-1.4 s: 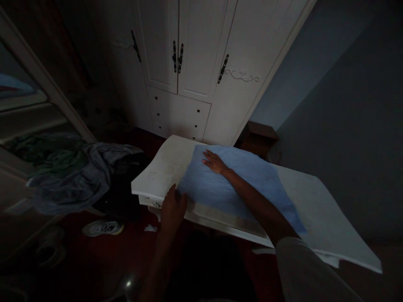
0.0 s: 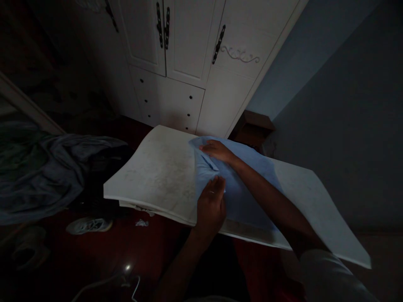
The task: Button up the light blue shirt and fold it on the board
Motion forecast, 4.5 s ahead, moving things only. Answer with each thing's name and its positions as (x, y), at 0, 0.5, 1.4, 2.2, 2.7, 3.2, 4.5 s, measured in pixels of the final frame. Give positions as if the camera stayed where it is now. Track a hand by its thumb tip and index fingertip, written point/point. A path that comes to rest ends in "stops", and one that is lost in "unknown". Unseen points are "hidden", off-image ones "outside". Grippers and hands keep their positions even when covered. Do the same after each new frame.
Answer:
light blue shirt: (230, 181) (233, 180) (256, 176) (260, 183) (260, 184) (255, 184) (260, 186)
left hand: (220, 194)/(227, 178) (227, 202)/(236, 188) (287, 217)/(304, 210) (301, 231)/(310, 228) (306, 237)/(309, 233) (263, 216)/(260, 193) (247, 217)/(252, 196)

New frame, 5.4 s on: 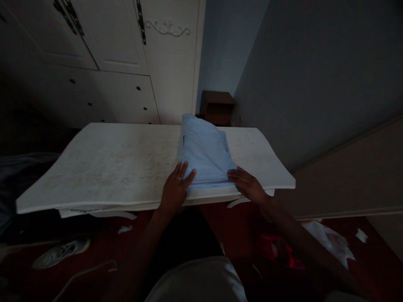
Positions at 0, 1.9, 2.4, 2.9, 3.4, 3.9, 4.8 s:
left hand: (178, 185)/(196, 171) (216, 185)/(213, 162) (216, 184)/(214, 162) (216, 187)/(217, 165) (216, 187)/(217, 165) (216, 187)/(217, 169) (217, 188)/(216, 168)
right hand: (235, 183)/(226, 181) (215, 125)/(216, 127) (210, 134)/(216, 135) (213, 132)/(218, 136) (220, 147)/(220, 144) (204, 128)/(207, 120) (189, 132)/(190, 123)

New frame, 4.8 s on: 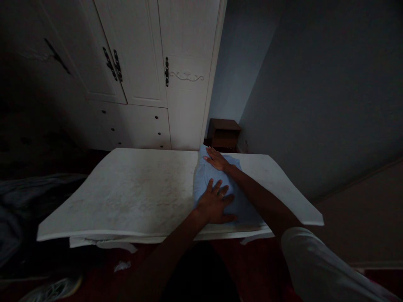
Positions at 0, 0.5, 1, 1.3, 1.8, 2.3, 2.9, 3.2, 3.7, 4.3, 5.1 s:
left hand: (237, 220)/(234, 197) (237, 220)/(234, 197) (239, 218)/(234, 197) (221, 175)/(221, 172) (218, 165)/(211, 156) (219, 167)/(212, 157) (216, 164)/(213, 159) (214, 164)/(212, 164) (227, 212)/(225, 201) (231, 216)/(227, 199) (235, 223)/(226, 198)
right hand: (204, 158)/(205, 149) (228, 169)/(231, 160) (230, 168)/(234, 161) (234, 165)/(235, 162) (236, 166)/(237, 164) (240, 164)/(241, 163) (234, 169)/(236, 163) (233, 169)/(235, 163) (233, 169)/(234, 164) (201, 153)/(201, 146) (204, 151)/(203, 146)

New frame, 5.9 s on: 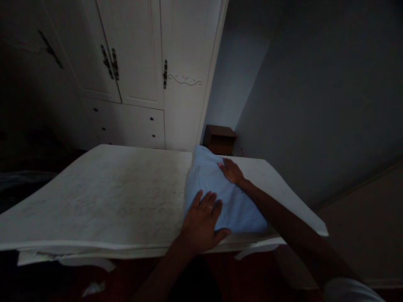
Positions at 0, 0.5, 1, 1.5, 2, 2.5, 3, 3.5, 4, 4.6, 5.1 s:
light blue shirt: (220, 191) (220, 191) (220, 191) (220, 191) (220, 191) (223, 193) (224, 191) (221, 192) (217, 194) (250, 190) (271, 192)
left hand: (231, 232)/(223, 203) (231, 236)/(226, 206) (217, 216)/(219, 211) (183, 204)/(179, 196) (180, 199)/(179, 199) (199, 201)/(197, 200) (209, 193)/(206, 189) (200, 205)/(199, 202) (203, 208)/(197, 208) (252, 214)/(234, 198) (275, 218)/(258, 197)
right hand: (219, 164)/(222, 160) (224, 181)/(226, 166) (237, 206)/(235, 188) (257, 204)/(245, 191) (262, 193)/(253, 193) (276, 211)/(267, 209) (260, 218)/(224, 215) (263, 181)/(243, 195) (223, 170)/(222, 171) (251, 168)/(253, 167) (269, 173)/(275, 173)

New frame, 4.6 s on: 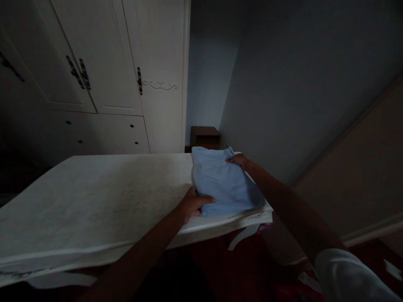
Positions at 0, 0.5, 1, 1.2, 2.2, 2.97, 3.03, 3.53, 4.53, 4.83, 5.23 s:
light blue shirt: (223, 181) (242, 180) stops
left hand: (217, 200)/(206, 189) (240, 201)/(229, 185) (246, 195)/(240, 179) (252, 205)/(249, 189) (252, 206)/(247, 191) (246, 196)/(245, 190) (245, 198)/(244, 190) (234, 221)/(231, 197) (144, 197)/(149, 200) (147, 200)/(138, 215) (145, 199)/(134, 215)
right hand: (226, 162)/(228, 160) (243, 164)/(248, 163) unknown

